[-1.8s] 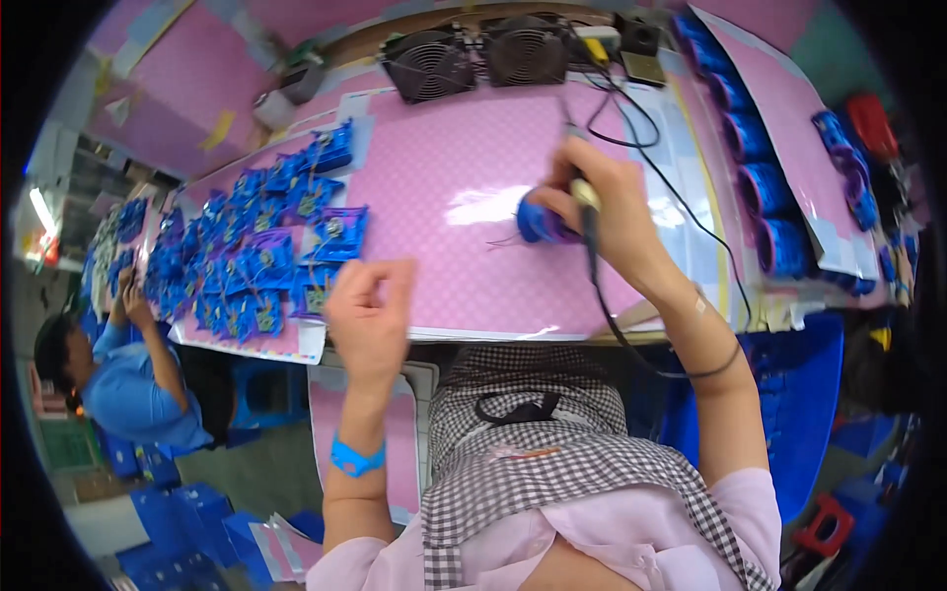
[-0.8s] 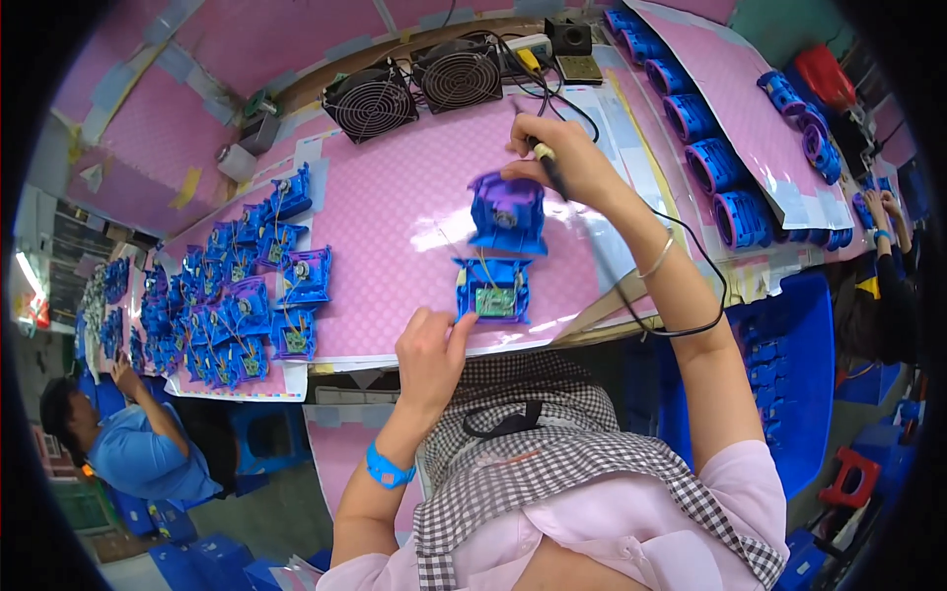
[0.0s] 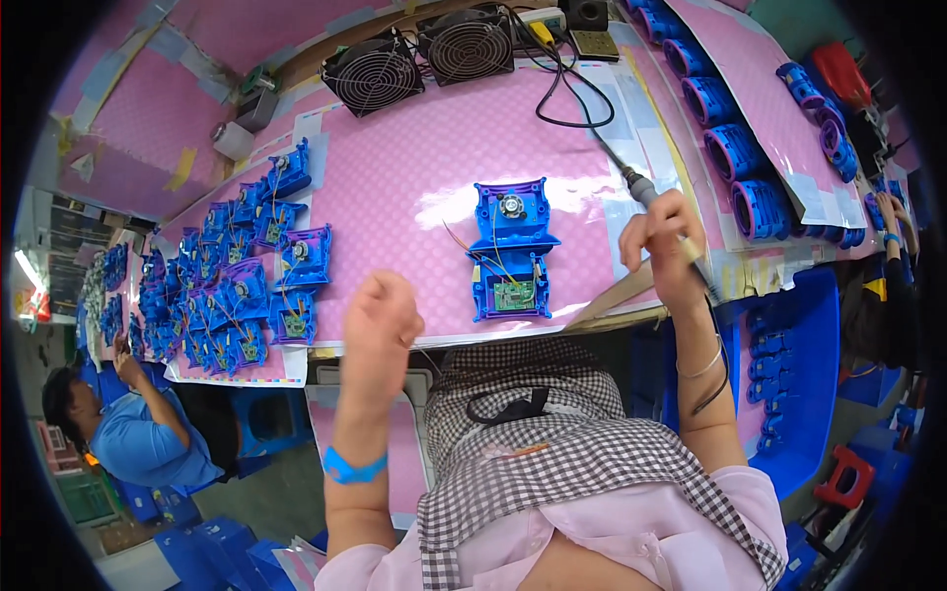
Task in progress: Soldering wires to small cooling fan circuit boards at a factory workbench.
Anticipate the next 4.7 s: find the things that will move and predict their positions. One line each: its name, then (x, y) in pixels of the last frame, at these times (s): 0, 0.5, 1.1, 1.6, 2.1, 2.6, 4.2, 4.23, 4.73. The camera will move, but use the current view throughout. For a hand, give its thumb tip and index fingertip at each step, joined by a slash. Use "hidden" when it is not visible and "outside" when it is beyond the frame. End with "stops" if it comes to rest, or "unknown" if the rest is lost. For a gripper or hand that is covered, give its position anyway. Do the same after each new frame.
soldering iron: (669, 225) (618, 268) (608, 263) (603, 263) (632, 260) stops
left hand: (409, 285)/(405, 295) (465, 228)/(482, 203) (487, 228)/(490, 218) (487, 227)/(492, 219) (496, 232)/(500, 219) (515, 226)/(518, 207) (519, 232)/(515, 228) stops
right hand: (666, 222)/(641, 223) (599, 263)/(590, 249) (588, 257)/(580, 243) (584, 261)/(578, 243) (605, 253)/(602, 237) (602, 247)/(596, 233) (610, 248)/(605, 232) (610, 248)/(605, 232) (604, 257)/(599, 241)

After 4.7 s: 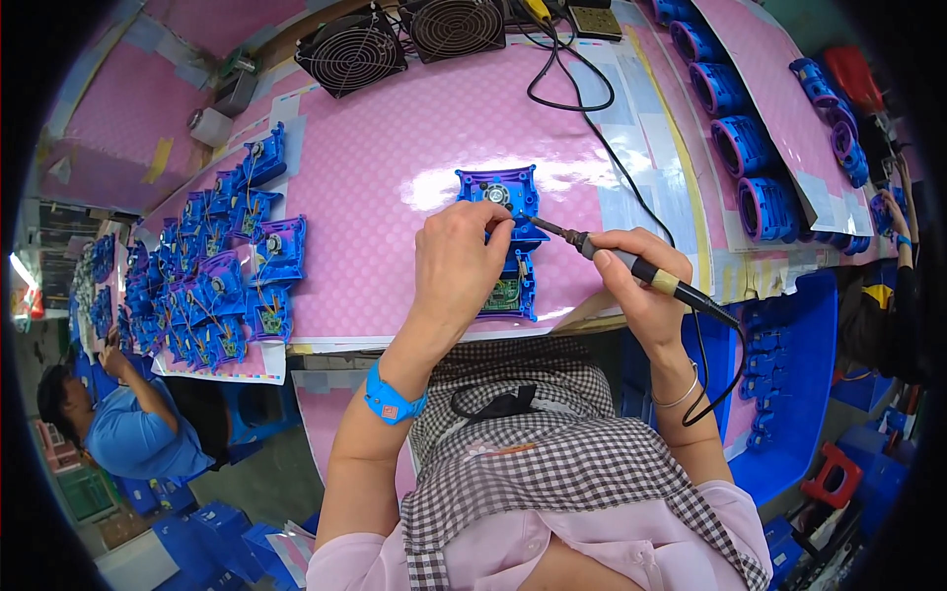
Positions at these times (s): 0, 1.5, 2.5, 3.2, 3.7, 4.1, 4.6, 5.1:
soldering iron: (629, 262) (604, 256) (606, 264) (435, 164) (856, 174) (834, 165) (553, 236) (580, 131)
blue shell half with round component: hidden (851, 180) (851, 180) (851, 180) (852, 173) (820, 128) (485, 215) (462, 129)
blue shell half with circuit board: hidden (848, 198) (848, 198) (848, 198) (827, 167) (808, 145) (509, 251) (493, 243)
left hand: (506, 222)/(502, 221) (484, 221)/(484, 211) (468, 216)/(469, 206) (309, 225)/(328, 204) (295, 216)/(311, 198) (323, 232)/(331, 241) (478, 262)/(468, 242) (472, 250)/(446, 274)
right hand: (600, 257)/(596, 239) (576, 247)/(572, 229) (551, 308)/(584, 267) (386, 177)/(424, 160) (850, 170)/(864, 168) (794, 130)/(825, 148) (529, 271)/(551, 256) (529, 142)/(568, 133)

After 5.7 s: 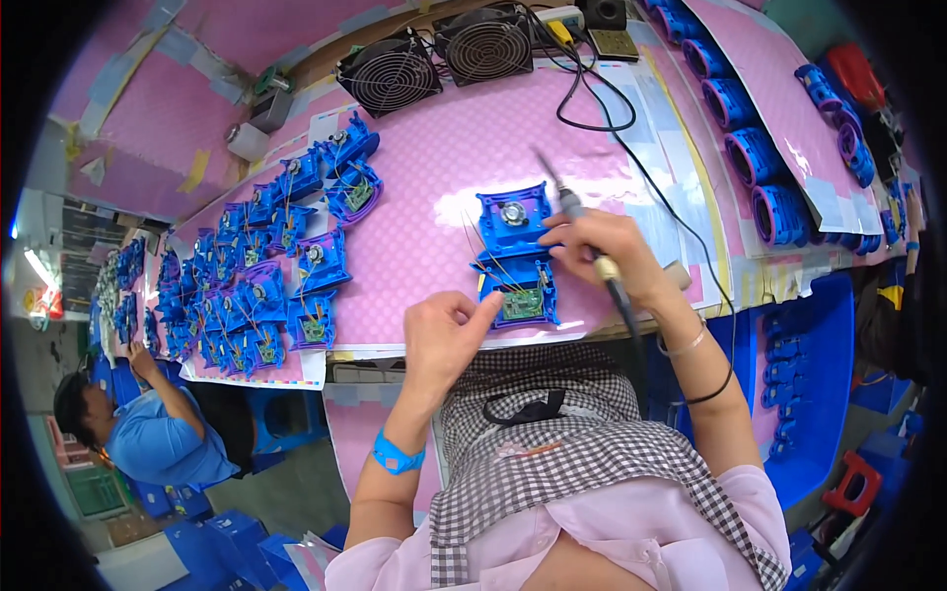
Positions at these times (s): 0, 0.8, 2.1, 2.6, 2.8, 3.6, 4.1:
soldering iron: (592, 248) (619, 270) (640, 264) (637, 265) (645, 262) stops
left hand: (489, 299)/(469, 322) (488, 240)/(489, 232) (519, 236)/(519, 227) (509, 229)/(506, 218) (434, 243)/(433, 242) (483, 255)/(471, 251) (511, 236)/(498, 227)
right hand: (562, 267)/(579, 262) (595, 266)/(589, 249) (611, 256)/(607, 241) (609, 257)/(604, 242) (618, 256)/(612, 240) stops

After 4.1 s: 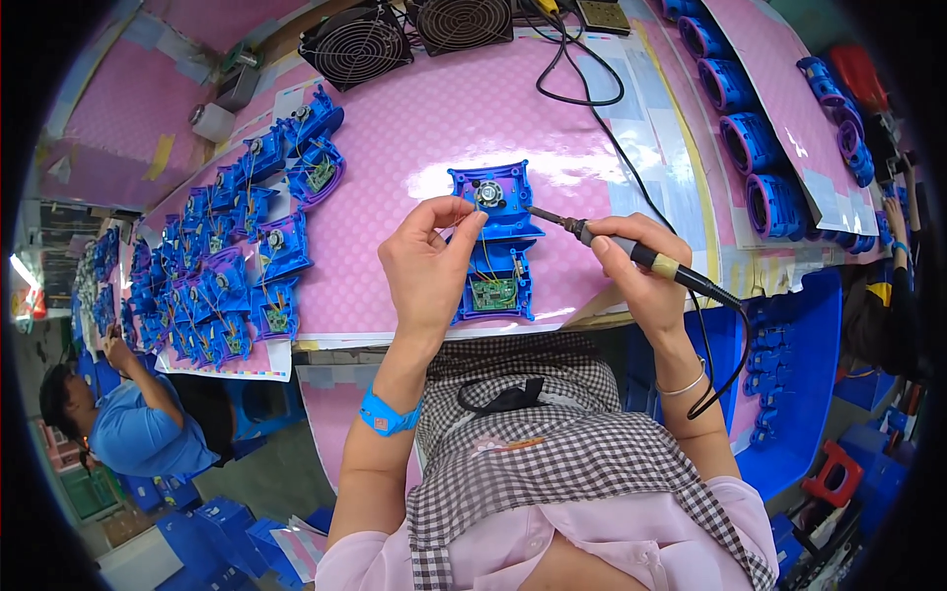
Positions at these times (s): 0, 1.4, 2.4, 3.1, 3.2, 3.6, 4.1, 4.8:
soldering iron: (632, 250) (632, 252) (616, 250) (627, 250) (653, 240) (858, 181) (845, 143) (670, 179)
blue shell half with round component: (491, 201) (491, 201) (491, 201) (491, 201) (491, 201) (491, 201) (473, 207) (341, 243)
blue shell half with circuit board: (493, 285) (493, 285) (493, 285) (493, 285) (493, 285) (493, 285) (487, 284) (308, 317)
blue shell half with round component: (857, 154) (857, 154) (857, 154) (857, 154) (857, 154) (857, 154) (801, 134) (600, 115)
blue shell half with circuit board: (849, 163) (849, 163) (849, 163) (849, 163) (849, 163) (849, 163) (790, 150) (600, 148)
left hand: (480, 216)/(466, 206) (495, 225)/(495, 213) (476, 218)/(472, 210) (476, 218)/(474, 207) (477, 216)/(475, 205) (451, 227)/(444, 208) (507, 265)/(484, 251) (355, 280)/(344, 276)
right hand: (599, 240)/(595, 222) (599, 245)/(595, 226) (582, 243)/(577, 225) (591, 239)/(586, 219) (621, 229)/(615, 210) (859, 136)/(839, 111) (840, 127)/(854, 137) (615, 166)/(650, 136)

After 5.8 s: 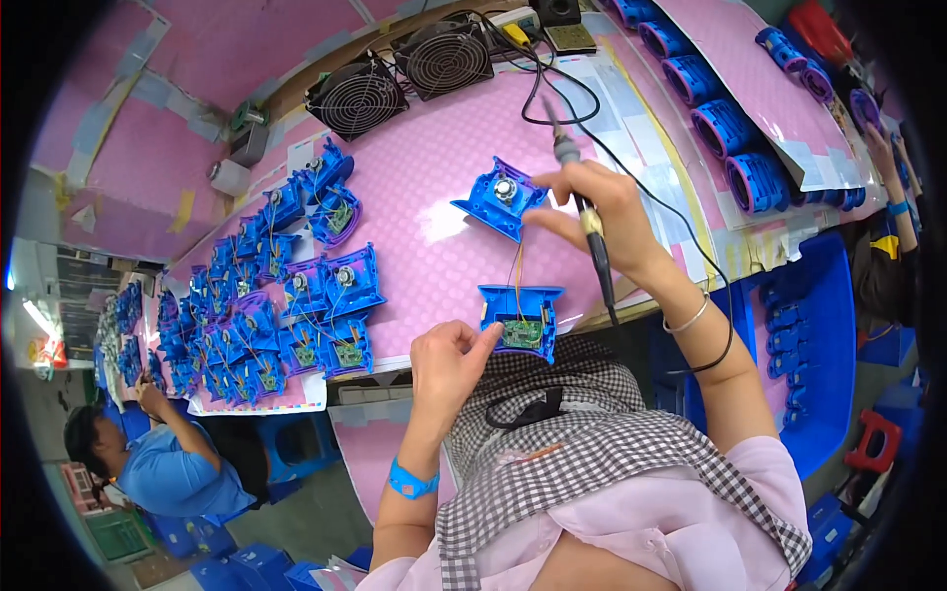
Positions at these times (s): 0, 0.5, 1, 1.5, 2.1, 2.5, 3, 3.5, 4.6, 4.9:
soldering iron: (583, 199) (551, 233) (634, 244) (599, 254) (590, 271) (623, 237) (610, 240) (622, 236) (619, 242) (614, 246)
blue shell half with round component: (502, 198) (493, 216) (487, 231) stops
blue shell half with circuit board: (519, 322) (487, 308) (515, 302) stops
left hand: (492, 330)/(470, 345) (462, 327)/(448, 347) (431, 264)/(447, 245) (469, 245)/(460, 232) (474, 243)/(469, 234) (488, 244)/(487, 227) (493, 241)/(490, 223) (468, 244)/(452, 239) (494, 250)/(490, 244) (495, 250)/(491, 245)
right hand: (536, 211)/(563, 193) (535, 247)/(532, 237) (614, 237)/(599, 226) (569, 254)/(558, 240) (565, 267)/(555, 250) (589, 234)/(579, 223) (582, 241)/(571, 229) (589, 237)/(579, 225) (587, 244)/(577, 230) (585, 248)/(575, 235)

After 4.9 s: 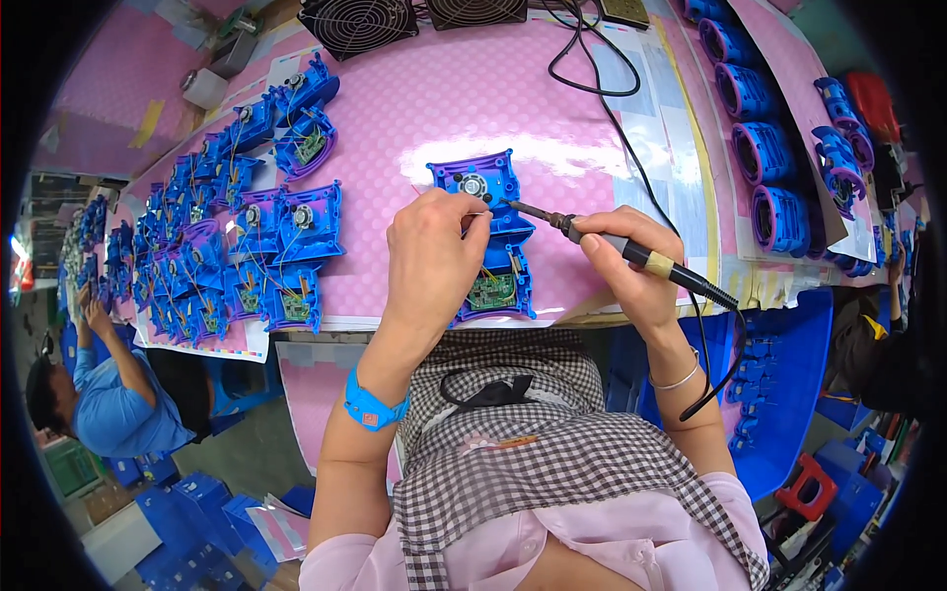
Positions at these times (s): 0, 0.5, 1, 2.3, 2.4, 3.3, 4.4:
soldering iron: (621, 248) (644, 249) (629, 252) (657, 245) (640, 259) (762, 114) (596, 213)
blue shell half with round component: (834, 155) (834, 155) (834, 155) (834, 155) (834, 155) (834, 155) (451, 202)
blue shell half with circuit board: (842, 188) (842, 188) (842, 188) (842, 188) (842, 188) (842, 188) (503, 248)
left hand: (482, 217)/(477, 210) (480, 216)/(476, 209) (467, 218)/(461, 204) (468, 213)/(463, 209) (468, 213)/(463, 209) (313, 225)/(340, 199) (482, 252)/(469, 242)
right hand: (587, 241)/(580, 223) (609, 237)/(603, 219) (596, 240)/(589, 219) (642, 248)/(624, 243) (597, 267)/(612, 252) (734, 65)/(771, 77) (545, 237)/(586, 204)

